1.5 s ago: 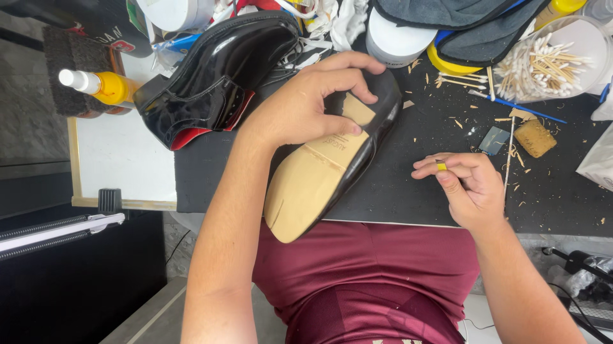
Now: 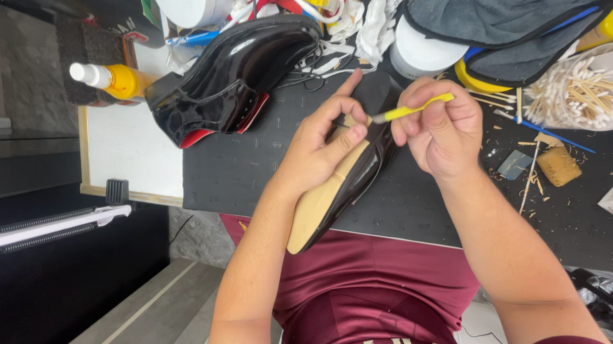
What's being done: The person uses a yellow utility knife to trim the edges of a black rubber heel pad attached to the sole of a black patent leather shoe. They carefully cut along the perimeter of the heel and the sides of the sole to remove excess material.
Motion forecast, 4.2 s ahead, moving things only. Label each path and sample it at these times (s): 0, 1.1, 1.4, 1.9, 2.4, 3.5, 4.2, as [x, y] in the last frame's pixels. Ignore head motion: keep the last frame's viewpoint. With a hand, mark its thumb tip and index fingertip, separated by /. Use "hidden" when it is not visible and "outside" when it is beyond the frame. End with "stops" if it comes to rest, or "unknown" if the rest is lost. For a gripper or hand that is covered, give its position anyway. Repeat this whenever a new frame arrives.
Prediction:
black patent shoe with tan sole: [343, 167] [355, 170] stops
yellow utility knife: [410, 109] [412, 131] [408, 134] [407, 130] [409, 131] [410, 123] [413, 125]
right hand: [437, 107]/[416, 110] [400, 140]/[405, 127] [391, 144]/[399, 131] [392, 137]/[403, 125] [399, 140]/[407, 129] [405, 129]/[408, 120] [412, 130]/[413, 121]

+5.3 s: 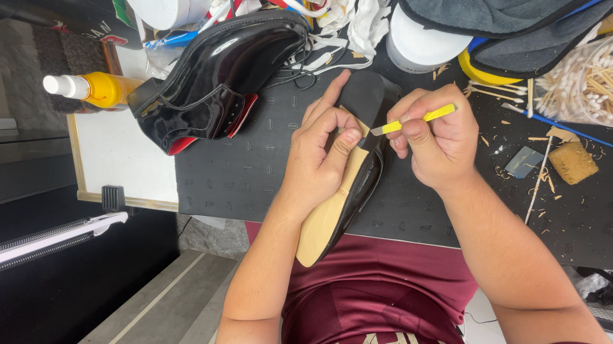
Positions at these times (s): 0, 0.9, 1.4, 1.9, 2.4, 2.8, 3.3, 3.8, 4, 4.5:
black patent shoe with tan sole: [350, 171] [348, 171] [348, 171] [349, 171] [348, 172] [335, 167] [349, 172] stops
yellow utility knife: [413, 120] [404, 132] [407, 126] [400, 134] [419, 119] [419, 115] [441, 115] [407, 136] stops
left hand: [360, 128]/[354, 133] [359, 128]/[353, 131] [356, 127]/[352, 133] [359, 128]/[354, 133] [355, 130]/[354, 131] [344, 124]/[339, 119] [382, 141]/[368, 132] [375, 136]/[362, 132] stops
right hand: [410, 123]/[415, 119] [395, 142]/[401, 128] [402, 130]/[408, 123] [388, 145]/[398, 130] [423, 125]/[419, 119] [430, 118]/[422, 111] [454, 123]/[441, 112] [392, 146]/[400, 131] [389, 142]/[400, 129] [385, 138]/[399, 127]

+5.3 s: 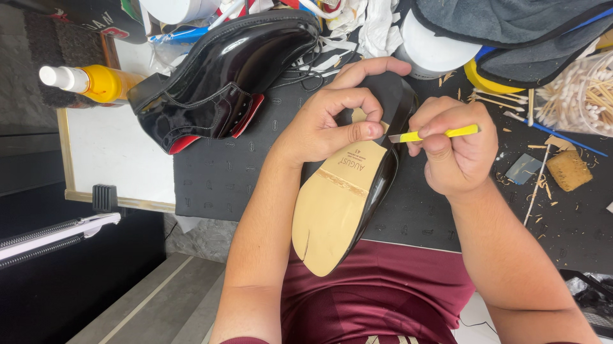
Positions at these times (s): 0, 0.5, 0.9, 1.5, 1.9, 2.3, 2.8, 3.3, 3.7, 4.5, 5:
black patent shoe with tan sole: [354, 172] [353, 155] [343, 174] [331, 187] [326, 204] [326, 198] [340, 181] [352, 166] [351, 159] [355, 172] [356, 171]
yellow utility knife: [434, 134] [430, 114] [474, 134] [465, 219] [454, 178] [448, 165] [448, 167] stops
small loose metal blade: hidden hidden hidden [424, 130] [424, 130] [424, 130] [424, 130] [413, 135] [414, 131] [424, 173] [422, 156]
left hand: [384, 136]/[366, 134] [381, 223]/[332, 146] [318, 225]/[361, 159] [375, 194]/[379, 178] [365, 231]/[362, 225] [347, 195]/[342, 188] [327, 160]/[323, 158] [376, 150]/[373, 144] [378, 150]/[375, 144] [378, 147]/[369, 144] [386, 154]/[374, 144]
right hand: [429, 141]/[433, 126] [429, 123]/[432, 113] [472, 149]/[487, 142] [468, 227]/[474, 226] [451, 181]/[458, 178] [444, 170]/[454, 161] [441, 149]/[448, 136] [420, 155]/[431, 135] [427, 144]/[435, 131] [422, 187]/[438, 174] [434, 158]/[435, 150]

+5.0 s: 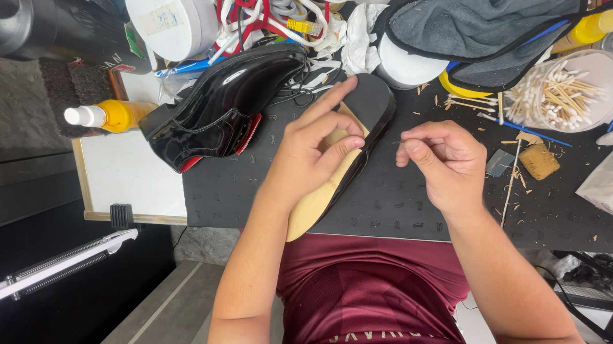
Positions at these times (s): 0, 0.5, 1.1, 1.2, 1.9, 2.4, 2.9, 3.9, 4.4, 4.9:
black patent shoe with tan sole: [340, 161] [345, 163] [343, 169] [343, 169] [344, 169] [344, 170] [346, 170] [345, 170] [343, 179] [371, 145]
small loose metal blade: [399, 143] [385, 145] [375, 147] [373, 145] [371, 143] [370, 145] [369, 147] [394, 136] [403, 115] [428, 173]
left hand: [364, 143]/[354, 135] [352, 144]/[347, 144] [363, 137]/[357, 140] [363, 136]/[357, 140] [364, 138]/[356, 142] [366, 140]/[358, 143] [367, 140]/[359, 144] [367, 143]/[360, 144] [369, 164]/[359, 158] [334, 147]/[330, 146]
right hand: [409, 144]/[409, 137] [395, 148]/[398, 137] [383, 148]/[385, 143] [382, 147]/[383, 142] [381, 142]/[377, 136] [380, 145]/[383, 143] [380, 148]/[381, 143] [402, 132]/[407, 127] [407, 126]/[414, 126] [438, 181]/[440, 173]

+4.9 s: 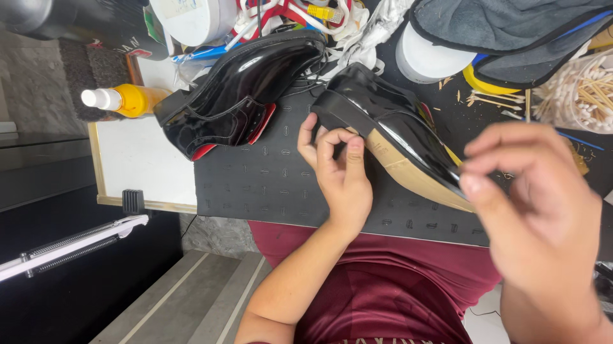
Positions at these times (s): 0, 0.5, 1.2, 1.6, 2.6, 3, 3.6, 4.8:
black patent shoe with tan sole: [397, 139] [414, 136] [428, 122] stops
small loose metal blade: [461, 169] [385, 182] [374, 141] stops
left hand: [358, 138]/[354, 138] [366, 141]/[355, 138] [371, 143]/[362, 144] stops
right hand: [472, 178]/[475, 169] [400, 179]/[402, 171] [383, 147]/[380, 139] [378, 151]/[379, 150] [384, 151]/[382, 148] [379, 153]/[376, 146] [387, 156]/[385, 153] [385, 158]/[385, 155]

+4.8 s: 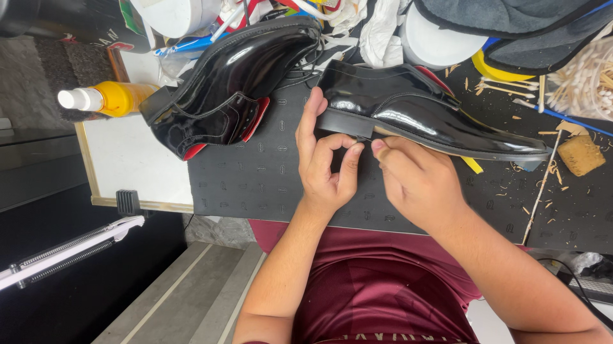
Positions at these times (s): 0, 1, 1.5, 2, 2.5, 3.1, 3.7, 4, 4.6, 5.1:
small loose metal blade: [367, 140] [364, 140] [365, 139] [366, 141] [390, 145] [365, 136] [361, 135] [361, 135] [368, 136] [359, 135]
left hand: [362, 142]/[353, 141] [362, 143]/[353, 141] [362, 143]/[352, 142] [362, 143]/[352, 142] [373, 145]/[344, 154] [361, 142]/[363, 144] stops
right hand: [380, 155]/[380, 153] [371, 145]/[375, 151] [371, 147]/[379, 155] [374, 151]/[379, 156] [392, 155]/[395, 152] [374, 148]/[371, 141] [371, 148]/[368, 141] [368, 148]/[371, 150] [375, 148]/[373, 144] [370, 150]/[367, 144]

